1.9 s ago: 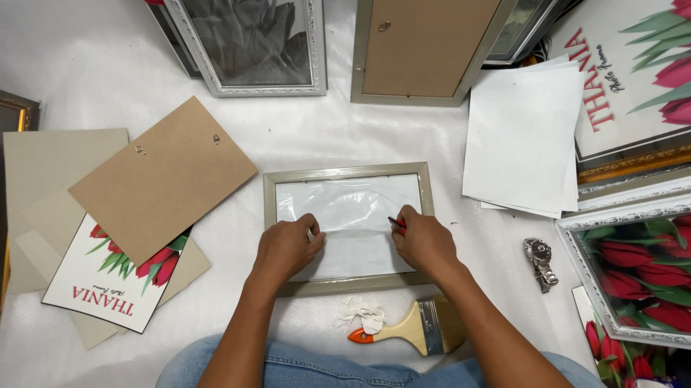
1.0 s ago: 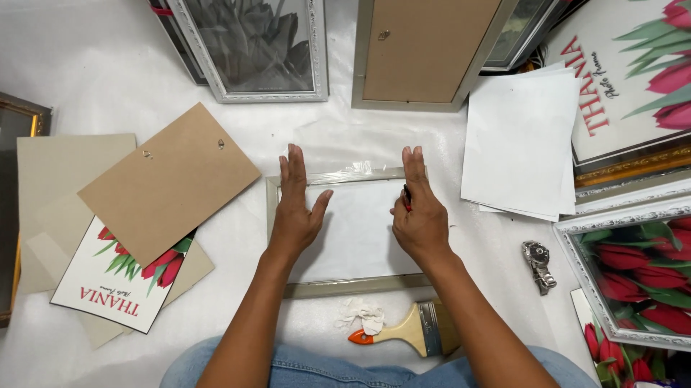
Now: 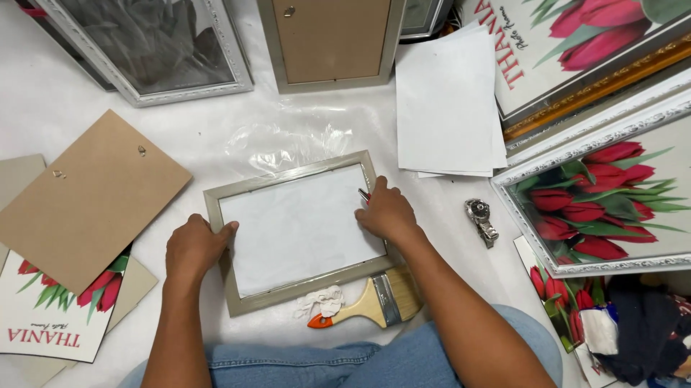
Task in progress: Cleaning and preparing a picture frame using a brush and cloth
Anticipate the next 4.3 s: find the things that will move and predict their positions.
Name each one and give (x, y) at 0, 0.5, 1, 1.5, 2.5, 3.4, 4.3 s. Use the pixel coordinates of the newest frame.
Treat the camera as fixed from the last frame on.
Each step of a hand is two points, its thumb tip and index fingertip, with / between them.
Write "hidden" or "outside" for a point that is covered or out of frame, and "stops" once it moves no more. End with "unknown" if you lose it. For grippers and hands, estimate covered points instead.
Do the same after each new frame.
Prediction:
grey-beige picture frame: (302, 232) (305, 229) (301, 242) (301, 242) (301, 242) (314, 240) (320, 234)
white paper sheet: (302, 231) (302, 228) (318, 229) (313, 233) (295, 219) (484, 80) (459, 107)
red utility knife: (367, 198) (355, 194) (355, 191) (400, 186) hidden (418, 221) (418, 221)
paintbrush with orange-tipped handle: (369, 303) (369, 303) (369, 303) (369, 303) (369, 303) (369, 303) (386, 306)
left hand: (233, 227)/(209, 237) (280, 262)/(230, 225) (286, 262)/(267, 229) (282, 254)/(283, 238) (239, 245)/(238, 212) (214, 205)/(206, 194) (367, 311)/(364, 309)
right hand: (362, 211)/(380, 191) (356, 211)/(358, 197) (355, 204)/(355, 194) (406, 202)/(413, 189) (356, 206)/(349, 197) (481, 152)/(480, 146) (476, 146)/(473, 142)

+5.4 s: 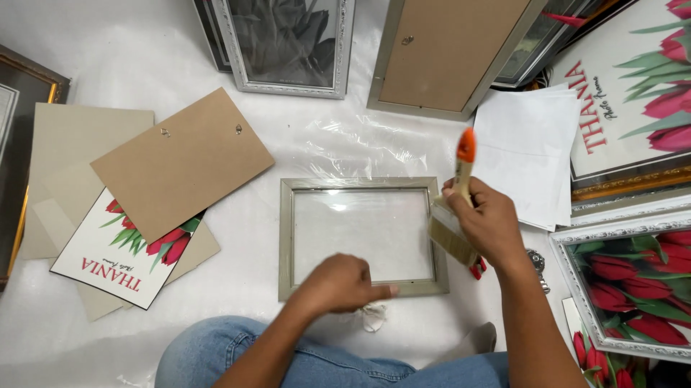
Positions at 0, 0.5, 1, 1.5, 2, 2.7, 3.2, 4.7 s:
grey-beige picture frame: (363, 237) (367, 238) (366, 232) (342, 234) (339, 242) (344, 235) (344, 233) (351, 232)
paintbrush with orange-tipped handle: (459, 210) (453, 208) (442, 208) (325, 267) (305, 201) (332, 218) (437, 220) (434, 251)
small crumpled white cloth: (371, 316) (401, 338) (430, 316) stops
left hand: (391, 298)/(360, 300) (386, 339)/(379, 339) (298, 197)/(282, 186) (278, 196)/(268, 187) (279, 196)/(268, 186) (289, 203)/(277, 190) (293, 209)/(280, 194) (309, 207)/(291, 192)
right hand: (448, 194)/(444, 192) (446, 187)/(440, 194) (440, 213)/(444, 212) (332, 281)/(324, 268) (308, 191)/(310, 188) (335, 208)/(337, 203) (443, 215)/(445, 210) (441, 242)/(441, 240)

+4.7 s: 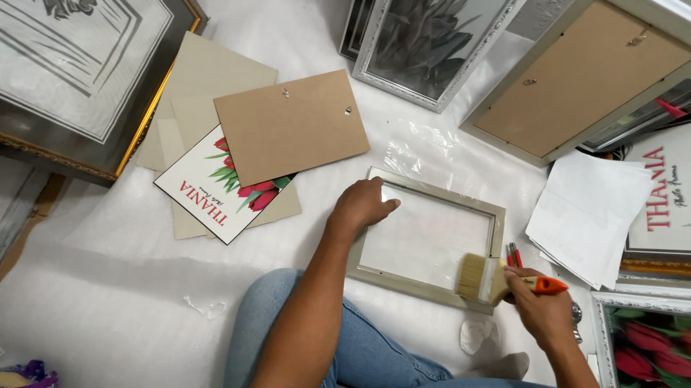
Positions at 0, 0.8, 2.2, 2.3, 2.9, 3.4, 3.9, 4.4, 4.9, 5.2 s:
grey-beige picture frame: (428, 239) (430, 239) (433, 246) (430, 245) (432, 243) (435, 242) (436, 248) (431, 245) (436, 248) (439, 250)
paintbrush with orange-tipped handle: (503, 281) (507, 279) (521, 296) (509, 299) (404, 238) (515, 292) (429, 245) (465, 238) (506, 248) (584, 291)
right hand: (510, 275)/(506, 274) (507, 272)/(508, 268) (518, 293)/(516, 288) (506, 294)/(505, 288) (399, 235)/(397, 232) (522, 287)/(522, 281) (421, 241)/(418, 232) (464, 233)/(461, 226) (502, 243)/(503, 239) (578, 275)/(571, 282)

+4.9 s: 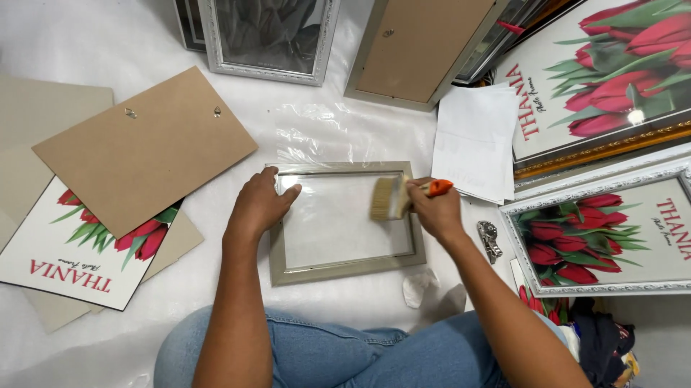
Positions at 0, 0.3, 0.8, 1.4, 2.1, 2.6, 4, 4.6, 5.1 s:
paintbrush with orange-tipped handle: (407, 195) (476, 209) (446, 240) stops
small crumpled white cloth: (419, 287) (419, 287) (419, 287) (436, 273) (357, 205) (382, 175) (328, 219) (326, 233) (324, 246)
left hand: (294, 188)/(272, 173) (295, 193)/(269, 173) (296, 197)/(261, 174) (418, 290)/(435, 273) (353, 211)/(358, 205) (380, 204)/(379, 175) (357, 238)/(313, 223) (402, 263)/(380, 242) (372, 256)/(319, 246)
right hand: (405, 191)/(405, 186) (470, 196)/(468, 203) (433, 236)/(439, 228) (442, 221)/(443, 218) (388, 205)/(387, 194) (387, 201)/(378, 200) (376, 219)/(371, 223) (374, 213)/(370, 214) (375, 212)/(372, 214)

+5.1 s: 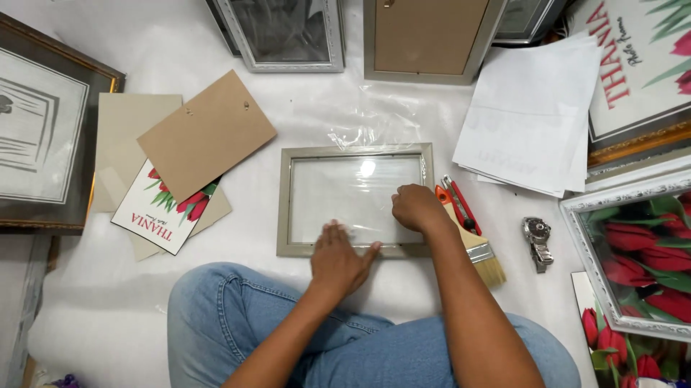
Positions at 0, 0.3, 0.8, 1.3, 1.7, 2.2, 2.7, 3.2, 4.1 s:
small crumpled white cloth: (339, 228) (307, 223) (306, 216) (304, 210) (352, 208) (351, 204) (351, 201) (341, 220) (395, 209)
left hand: (382, 243)/(340, 229) (346, 237)/(306, 225) (448, 254)/(427, 247) (338, 219)/(298, 207) (380, 228)/(345, 200) (424, 232)/(392, 200) (338, 207)/(331, 186) (311, 207)/(267, 172) (321, 209)/(276, 168)
right hand: (398, 198)/(403, 201) (395, 200)/(400, 199) (401, 194)/(404, 192) (396, 196)/(400, 188) (392, 193)/(400, 189) (396, 185)/(407, 183) (399, 192)/(406, 184) (351, 232)/(344, 212) (350, 231)/(386, 207)

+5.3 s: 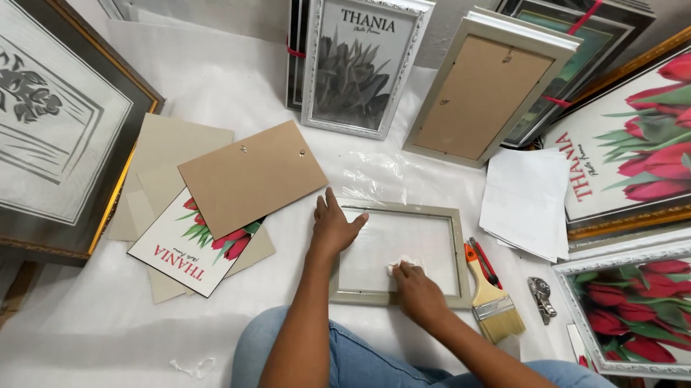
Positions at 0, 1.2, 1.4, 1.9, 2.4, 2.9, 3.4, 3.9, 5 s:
small crumpled white cloth: (401, 268) (443, 227) (420, 220) (408, 224) (454, 228) (396, 227) (352, 266) (391, 271) (389, 251)
left hand: (364, 217)/(327, 191) (340, 224)/(327, 211) (335, 231)/(328, 214) (339, 232)/(335, 215) (340, 234)/(334, 215) (340, 233)/(335, 216) (340, 231)/(334, 219) (345, 224)/(335, 217) (343, 213)/(333, 221)
right hand: (400, 290)/(395, 267) (443, 235)/(442, 228) (418, 230)/(418, 224) (407, 232)/(407, 230) (456, 229)/(456, 228) (394, 236)/(393, 233) (358, 277)/(353, 276) (395, 280)/(394, 279) (384, 280)/(391, 260)

